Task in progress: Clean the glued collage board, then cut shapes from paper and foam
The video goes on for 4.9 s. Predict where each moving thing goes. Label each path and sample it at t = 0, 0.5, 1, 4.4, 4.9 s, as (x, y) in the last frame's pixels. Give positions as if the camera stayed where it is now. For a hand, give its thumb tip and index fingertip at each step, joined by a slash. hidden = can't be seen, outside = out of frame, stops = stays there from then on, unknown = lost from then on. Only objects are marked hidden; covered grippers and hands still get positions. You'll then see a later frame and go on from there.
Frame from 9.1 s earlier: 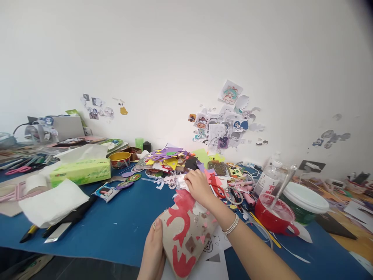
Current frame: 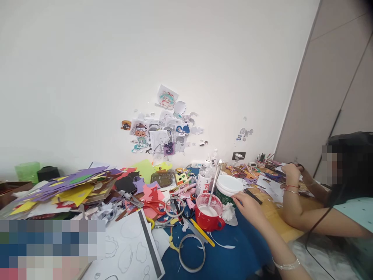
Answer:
cardboard collage board with red and pink shapes: (50, 261) (50, 261) (112, 279) outside outside
white tissue: hidden outside outside hidden (169, 230)
right hand: (235, 197)/(232, 201) (224, 228)/(219, 222) (155, 267)/(160, 242) (144, 268)/(158, 228) (189, 221)/(184, 214)

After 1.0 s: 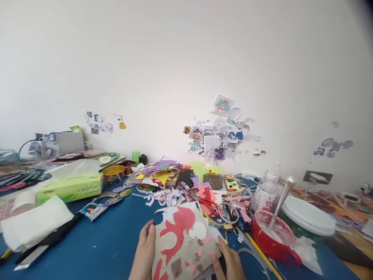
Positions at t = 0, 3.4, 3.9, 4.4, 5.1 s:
cardboard collage board with red and pink shapes: (182, 243) (176, 235) (176, 235) (178, 237) (183, 232)
white tissue: (73, 169) (155, 190) (231, 226) (237, 254) (237, 255)
left hand: (155, 222)/(154, 221) (162, 189)/(160, 196) (168, 194)/(166, 201) (162, 214)/(157, 229) (166, 216)/(165, 211)
right hand: (212, 254)/(214, 235) (210, 247)/(218, 220) (250, 228)/(242, 219) (245, 262)/(249, 253) (245, 268)/(235, 249)

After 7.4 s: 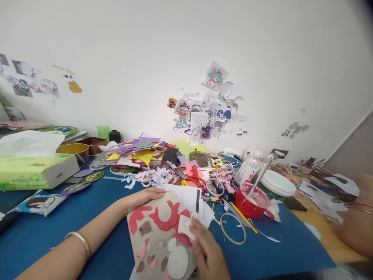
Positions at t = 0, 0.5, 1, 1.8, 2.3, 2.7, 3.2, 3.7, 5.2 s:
white tissue: (186, 226) (194, 235) (184, 222) (207, 210) (180, 228) (185, 226) (199, 234) (188, 247) (197, 250)
right hand: (199, 240)/(193, 222) (202, 227)/(195, 223) (191, 226)/(185, 217) (218, 220)/(210, 204) (186, 242)/(175, 232) (203, 237)/(187, 222) (215, 243)/(204, 225) (209, 263)/(196, 248) (198, 261)/(189, 263)

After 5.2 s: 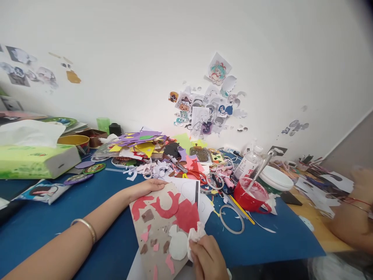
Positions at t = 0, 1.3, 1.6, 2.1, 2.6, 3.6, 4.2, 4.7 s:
cardboard collage board with red and pink shapes: (164, 229) (164, 228) (164, 229) (165, 228) (164, 226) (166, 226) (170, 219) (171, 219)
white tissue: (196, 237) (180, 208) (174, 213) (187, 193) (187, 205) (185, 211) (202, 201) (185, 229)
right hand: (197, 247)/(189, 249) (181, 211)/(177, 223) (178, 212)/(175, 225) (192, 195)/(185, 198) (194, 202)/(187, 207) (195, 208)/(185, 215) (209, 204)/(200, 203) (190, 239)/(180, 239)

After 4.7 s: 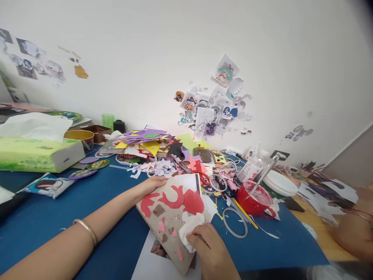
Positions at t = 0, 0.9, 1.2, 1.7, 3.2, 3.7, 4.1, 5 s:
white tissue: (191, 230) (193, 223) (205, 206) (222, 219) (217, 237) (196, 228) (192, 226) (196, 218)
right hand: (196, 241)/(186, 240) (202, 229)/(190, 232) (211, 206)/(205, 202) (232, 219)/(227, 211) (226, 245)/(214, 236) (205, 235)/(197, 233) (200, 242)/(192, 243) (202, 232)/(193, 226)

